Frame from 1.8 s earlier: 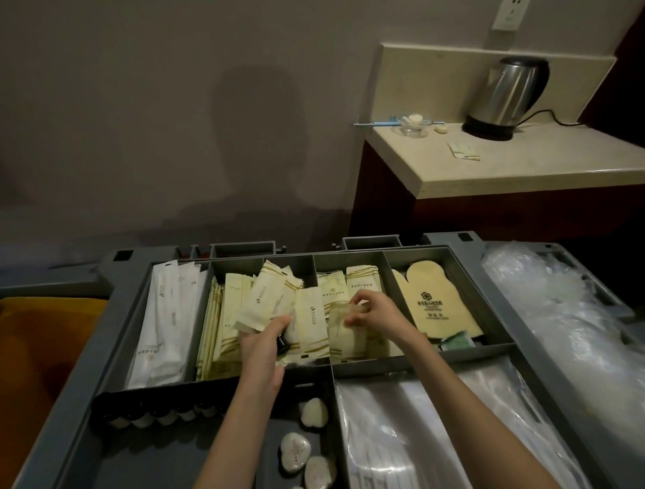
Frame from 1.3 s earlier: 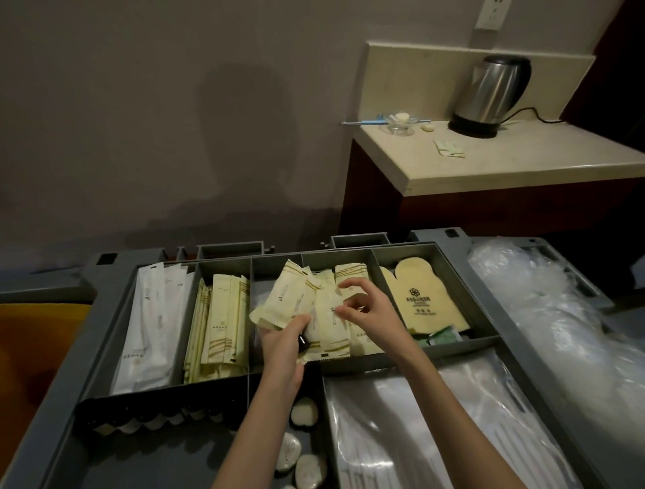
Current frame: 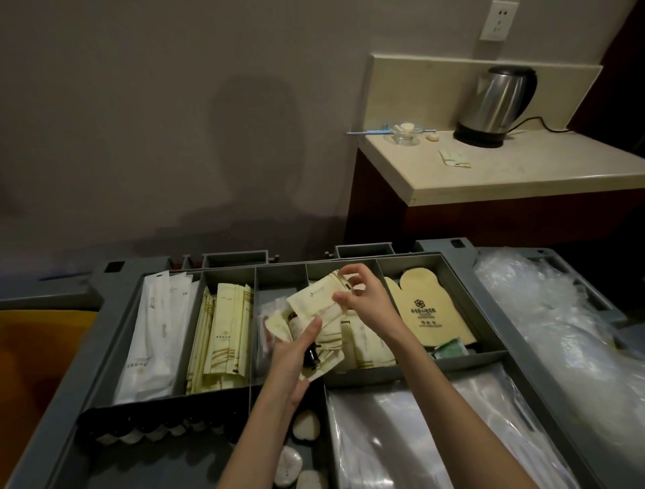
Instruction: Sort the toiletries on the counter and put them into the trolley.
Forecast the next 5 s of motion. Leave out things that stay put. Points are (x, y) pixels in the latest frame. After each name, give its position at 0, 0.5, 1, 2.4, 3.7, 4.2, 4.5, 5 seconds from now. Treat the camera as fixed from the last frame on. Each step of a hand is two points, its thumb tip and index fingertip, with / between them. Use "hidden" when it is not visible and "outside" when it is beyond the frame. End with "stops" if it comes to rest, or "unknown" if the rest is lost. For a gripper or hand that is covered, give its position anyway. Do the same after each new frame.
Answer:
small dark bottle with white label: (305, 345) (267, 324) (265, 312) (303, 310) (310, 336) (301, 335) (281, 339) (268, 337)
cream sachet with gold stripes: (319, 300) (331, 292) (328, 299) hidden hidden hidden hidden hidden
cream sachet with gold stripes: hidden (281, 300) (280, 292) (319, 291) (328, 297) stops
cream sachet with gold stripes: hidden hidden hidden (285, 297) (298, 318) (310, 315) (335, 301) (353, 338)
cream sachet with gold stripes: hidden (290, 342) (289, 329) (326, 324) (330, 357) (326, 359) (313, 350) (300, 345)
left hand: (325, 322)/(313, 310) (288, 317)/(277, 312) (285, 307)/(277, 303) (322, 303)/(314, 298) (324, 326)/(329, 313) (314, 327)/(303, 306) (313, 337)/(291, 308) (296, 344)/(278, 312)
right hand: (332, 292)/(337, 272) (335, 278)/(334, 262) (329, 279)/(326, 256) (337, 277)/(343, 270) (320, 338)/(327, 311) (322, 319)/(320, 310) (348, 300)/(347, 295) (338, 339)/(341, 334)

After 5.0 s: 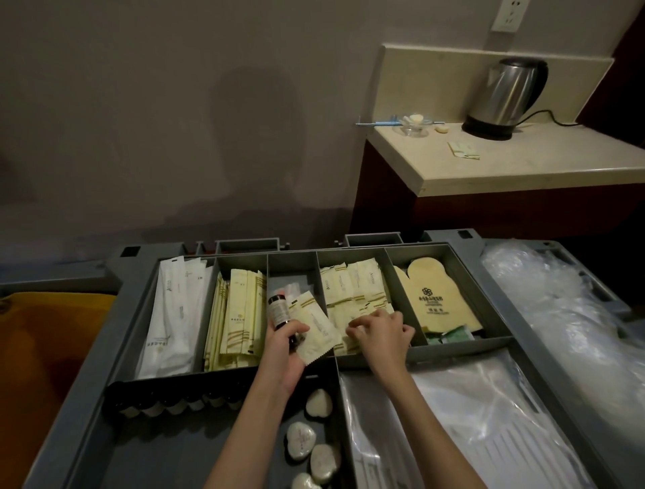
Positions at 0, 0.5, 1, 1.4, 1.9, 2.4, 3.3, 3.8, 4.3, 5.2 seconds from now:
small dark bottle with white label: (282, 320) (298, 311) (276, 328) (215, 382) (211, 429) (226, 406) hidden hidden hidden hidden
cream sachet with gold stripes: (313, 327) (350, 321) (347, 329) (346, 339) (346, 339) (346, 339) hidden hidden hidden hidden
small stack of cream sachets: (464, 150) (464, 150) (464, 150) (464, 150) (464, 150) (464, 150) (464, 150) (464, 150) (468, 149) (418, 141)
left hand: (310, 326)/(292, 296) (323, 322)/(294, 292) (284, 323)/(287, 307) (221, 390)/(209, 376) (221, 423)/(215, 394) (236, 416)/(235, 389) (250, 358)/(251, 327) (429, 215)/(422, 188) (468, 149)/(457, 141) (417, 141)/(412, 126)
right hand: (349, 323)/(352, 319) (360, 305)/(356, 296) (348, 315)/(350, 305) (293, 368)/(294, 350) (252, 416)/(263, 370) (245, 426)/(259, 369) (309, 366)/(314, 323) (458, 221)/(459, 197) (479, 147)/(476, 137) (439, 126)/(438, 112)

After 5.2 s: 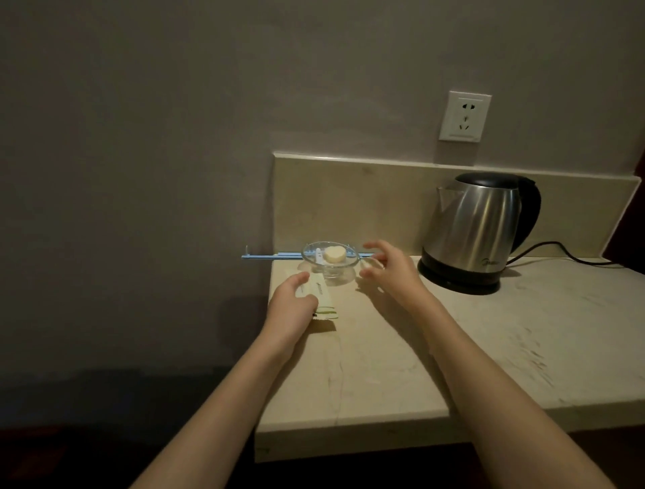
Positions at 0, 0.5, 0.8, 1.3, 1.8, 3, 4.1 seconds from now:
small stack of cream sachets: (317, 296) (299, 291) (284, 280) (266, 286) outside hidden hidden
small white wrapped soap: (371, 270) (303, 289) (286, 282) (267, 291) outside hidden hidden
small white heart-shaped soap: (335, 254) (335, 254) (333, 254) (325, 252) outside hidden hidden
left hand: (308, 300)/(309, 271) (305, 286)/(292, 275) (290, 276)/(277, 260) (267, 283)/(257, 262) outside unknown
right hand: (362, 270)/(361, 247) (327, 275)/(330, 253) (330, 251)/(339, 239) (315, 259)/(330, 243) outside unknown

